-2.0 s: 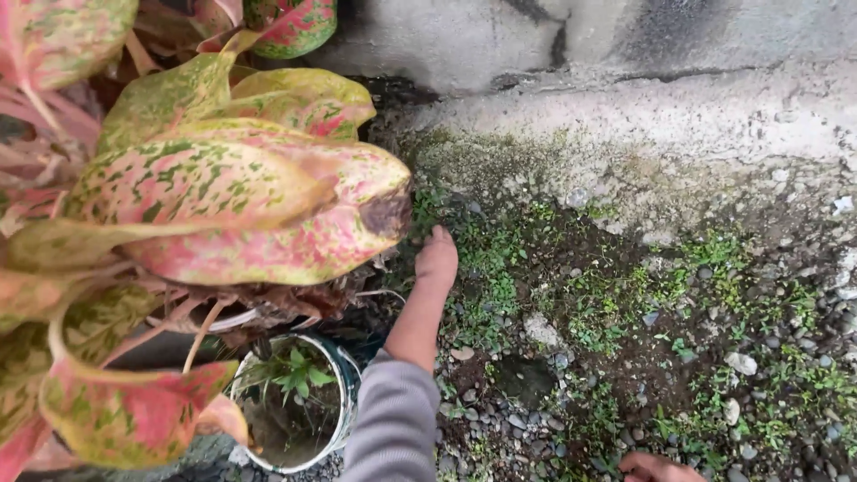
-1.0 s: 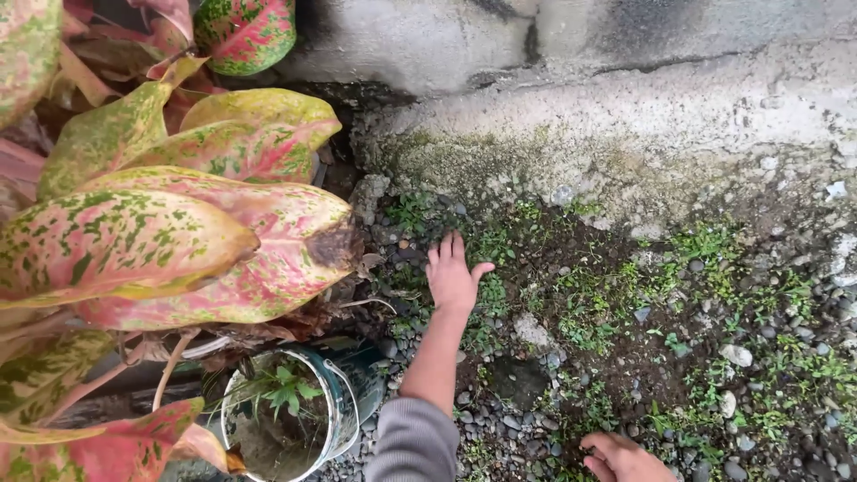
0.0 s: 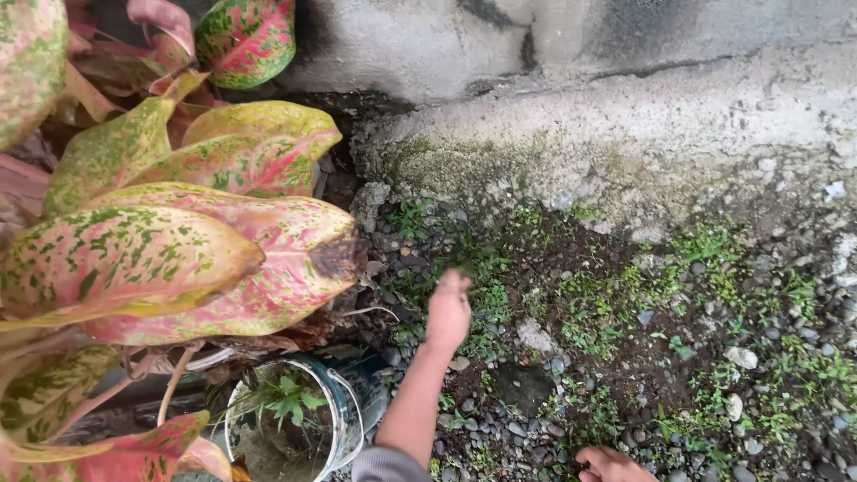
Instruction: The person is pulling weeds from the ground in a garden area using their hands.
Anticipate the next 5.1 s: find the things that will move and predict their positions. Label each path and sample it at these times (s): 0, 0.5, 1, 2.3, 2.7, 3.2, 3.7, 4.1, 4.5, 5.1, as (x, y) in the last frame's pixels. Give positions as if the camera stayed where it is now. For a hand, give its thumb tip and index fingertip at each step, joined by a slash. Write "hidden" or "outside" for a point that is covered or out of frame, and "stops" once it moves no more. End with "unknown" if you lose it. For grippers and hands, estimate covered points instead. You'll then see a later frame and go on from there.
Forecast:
large bunch of green weeds: (466, 257) (423, 218) (441, 256) (515, 337) (426, 297) (421, 306) (460, 257) (483, 245) (449, 311) (462, 319)
left hand: (452, 290)/(460, 274) (408, 230)/(402, 221) (431, 279)/(434, 274) (478, 350)/(495, 341) (413, 337)/(416, 292) (414, 337)/(425, 323) (486, 262)/(439, 265) (478, 263)/(479, 266) (450, 326)/(441, 320) (493, 350)/(459, 346)
right hand: (577, 470)/(575, 458) outside/(579, 463) (581, 475)/(578, 461) (569, 462)/(565, 452) (517, 427)/(512, 415) (489, 446)/(486, 438) outside outside (532, 383)/(533, 368) (475, 460)/(478, 430)

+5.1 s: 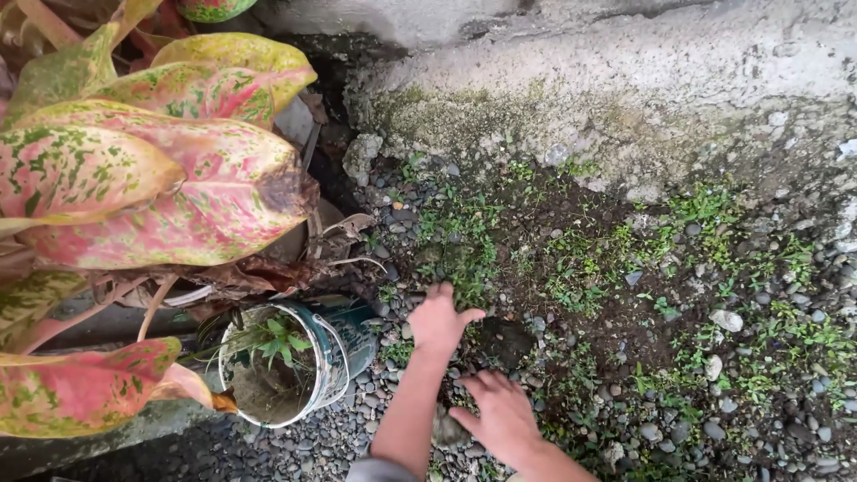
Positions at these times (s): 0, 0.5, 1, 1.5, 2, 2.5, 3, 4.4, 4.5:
large bunch of green weeds: (453, 277) (421, 315) (492, 225) (496, 213) (416, 174) (419, 167) (437, 210) (494, 248) (508, 260)
left hand: (481, 308)/(449, 303) (418, 334)/(413, 328) (473, 235)/(479, 211) (469, 225)/(482, 212) (414, 193)/(407, 182) (416, 192)/(413, 180) (461, 231)/(429, 224) (489, 263)/(482, 247) (490, 269)/(492, 252)
right hand: (455, 408)/(460, 381) (547, 286)/(551, 273) (499, 376)/(493, 373) (496, 394)/(493, 394) (510, 404)/(506, 403) (514, 413)/(511, 413) (507, 415)/(505, 414) (505, 422)/(503, 421) (502, 423)/(502, 422)

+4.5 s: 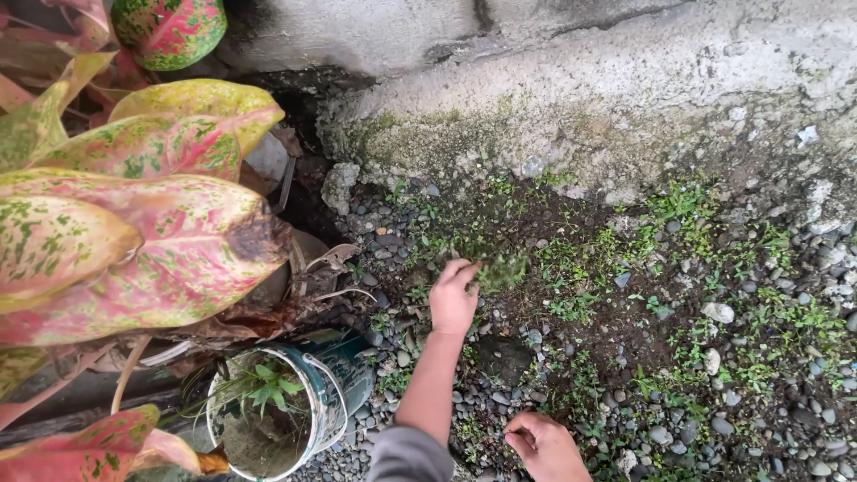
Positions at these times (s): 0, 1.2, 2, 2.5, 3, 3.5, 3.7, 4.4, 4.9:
large bunch of green weeds: (495, 272) (576, 295) (483, 298) (671, 231) (634, 203) (670, 234) (680, 227) (637, 265) (675, 190)
small tuft of green weeds: hidden (690, 229) (677, 202) (719, 437) (711, 454) (713, 461) (712, 459) (718, 460) (712, 464)
left hand: (479, 282)/(479, 266) (591, 320)/(555, 294) (488, 320)/(476, 305) (650, 231)/(711, 201) (644, 215)/(650, 204) (633, 253)/(647, 242) (648, 233)/(669, 205) (613, 276)/(611, 261) (666, 209)/(633, 202)
right hand: (509, 439)/(508, 438) (679, 233)/(686, 237) (694, 210)/(681, 222) (709, 411)/(722, 434) (702, 428)/(716, 453) (699, 436)/(715, 456) (698, 436)/(713, 456) (704, 436)/(720, 457) (699, 443)/(712, 462)

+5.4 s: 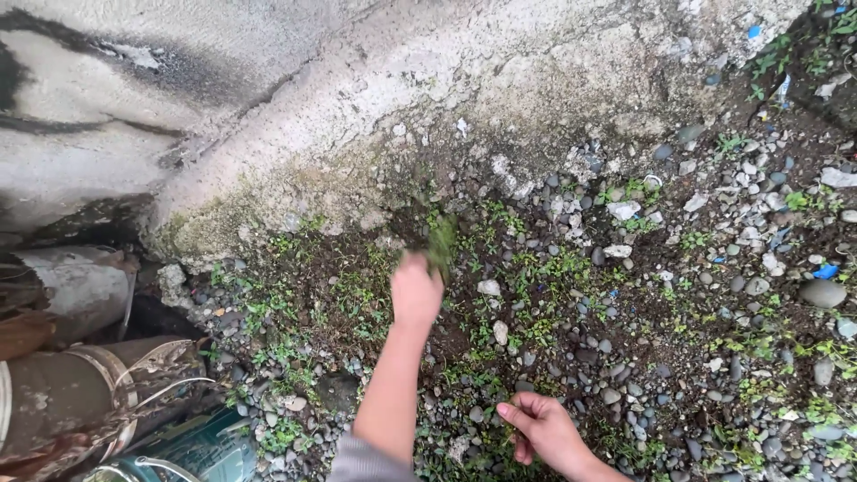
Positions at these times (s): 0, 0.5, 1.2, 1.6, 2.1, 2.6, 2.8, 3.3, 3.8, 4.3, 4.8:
large bunch of green weeds: (438, 245) (463, 226) (387, 267) (413, 258) (423, 374) (499, 405) (502, 402) (458, 391) (489, 377) (445, 359) (449, 437)
small tuft of green weeds: (510, 428) (511, 435) (513, 434) (511, 411) (489, 212) (554, 261) (523, 278) (565, 249) (573, 244) (587, 262) (539, 297)
left hand: (425, 266)/(429, 269) (450, 242)/(436, 215) (366, 281)/(365, 257) (387, 272)/(392, 251) (413, 378)/(413, 361) (495, 414)/(494, 373) (478, 404)/(493, 383) (442, 403)/(440, 384) (486, 382)/(472, 342) (429, 375)/(433, 363) (469, 459)/(448, 430)
right hand: (498, 411)/(509, 425) (496, 415)/(513, 430) (500, 415)/(513, 431) (508, 389)/(511, 410) (488, 213)/(491, 198) (558, 261)/(552, 263) (512, 296)/(521, 271) (551, 247)/(554, 243) (561, 242)/(561, 238) (568, 264)/(568, 266) (526, 299)/(523, 297)

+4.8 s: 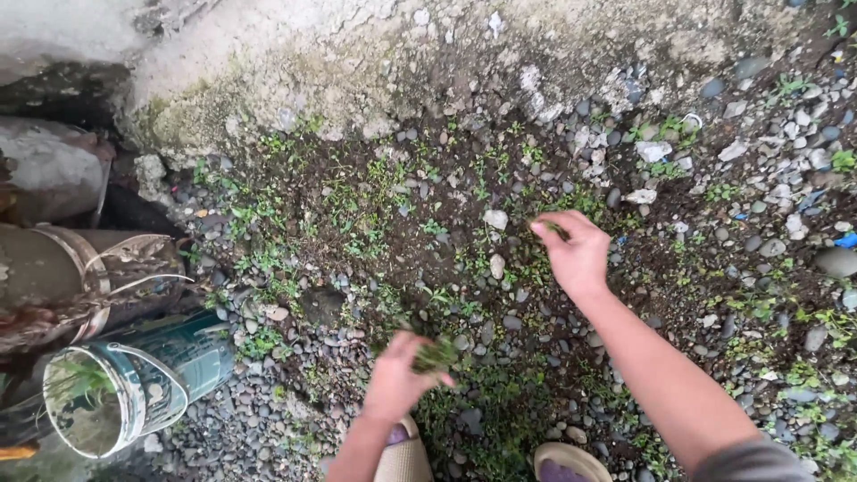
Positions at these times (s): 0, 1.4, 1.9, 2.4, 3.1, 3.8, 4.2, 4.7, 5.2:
large bunch of green weeds: (434, 356) (405, 321) (405, 302) (412, 301) (325, 304) (404, 371) (328, 374) (428, 399) (441, 403)
small tuft of green weeds: (548, 228) (513, 282) (439, 223) (444, 300) (440, 298) (417, 319) (455, 354) (473, 366) (490, 378)
left hand: (451, 378)/(433, 350) (363, 349)/(386, 287) (388, 319)/(388, 304) (397, 315)/(387, 283) (317, 317)/(312, 302) (374, 370)/(379, 367) (322, 395)/(318, 376) (416, 438)/(441, 398) (411, 420)/(427, 404)
right hand: (533, 228)/(530, 226) (499, 286)/(501, 287) (437, 226)/(438, 222) (445, 308)/(439, 293) (429, 307)/(429, 300) (420, 330)/(414, 329) (474, 378)/(469, 385) (518, 409)/(482, 366) (508, 381)/(488, 378)

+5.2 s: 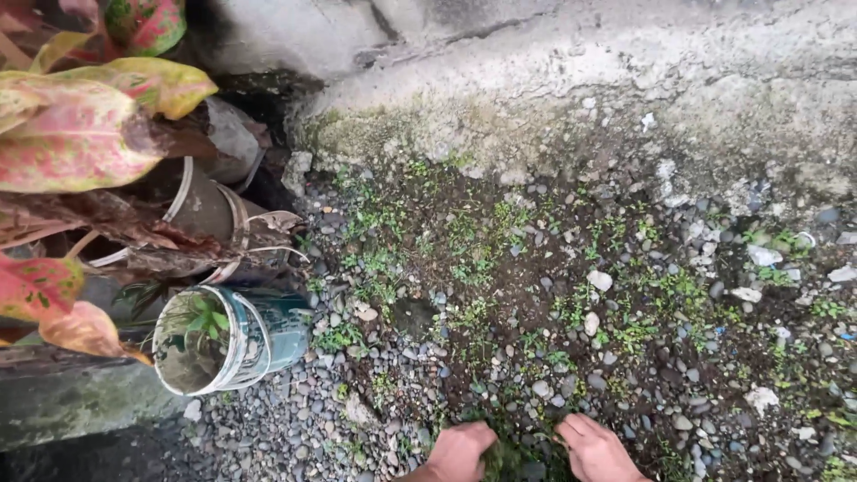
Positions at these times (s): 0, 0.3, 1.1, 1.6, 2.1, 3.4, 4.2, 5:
large bunch of green weeds: (503, 449) (474, 340) (608, 321) outside outside hidden hidden hidden
small tuft of green weeds: (558, 436) (611, 318) hidden hidden hidden hidden hidden hidden
left hand: (470, 457)/(488, 446) (472, 350)/(458, 337) (627, 345)/(596, 295) (751, 452)/(714, 370) (759, 462)/(734, 359) outside outside outside
right hand: (577, 445)/(556, 436) (589, 321)/(590, 320) (608, 310)/(590, 311) outside outside outside outside outside

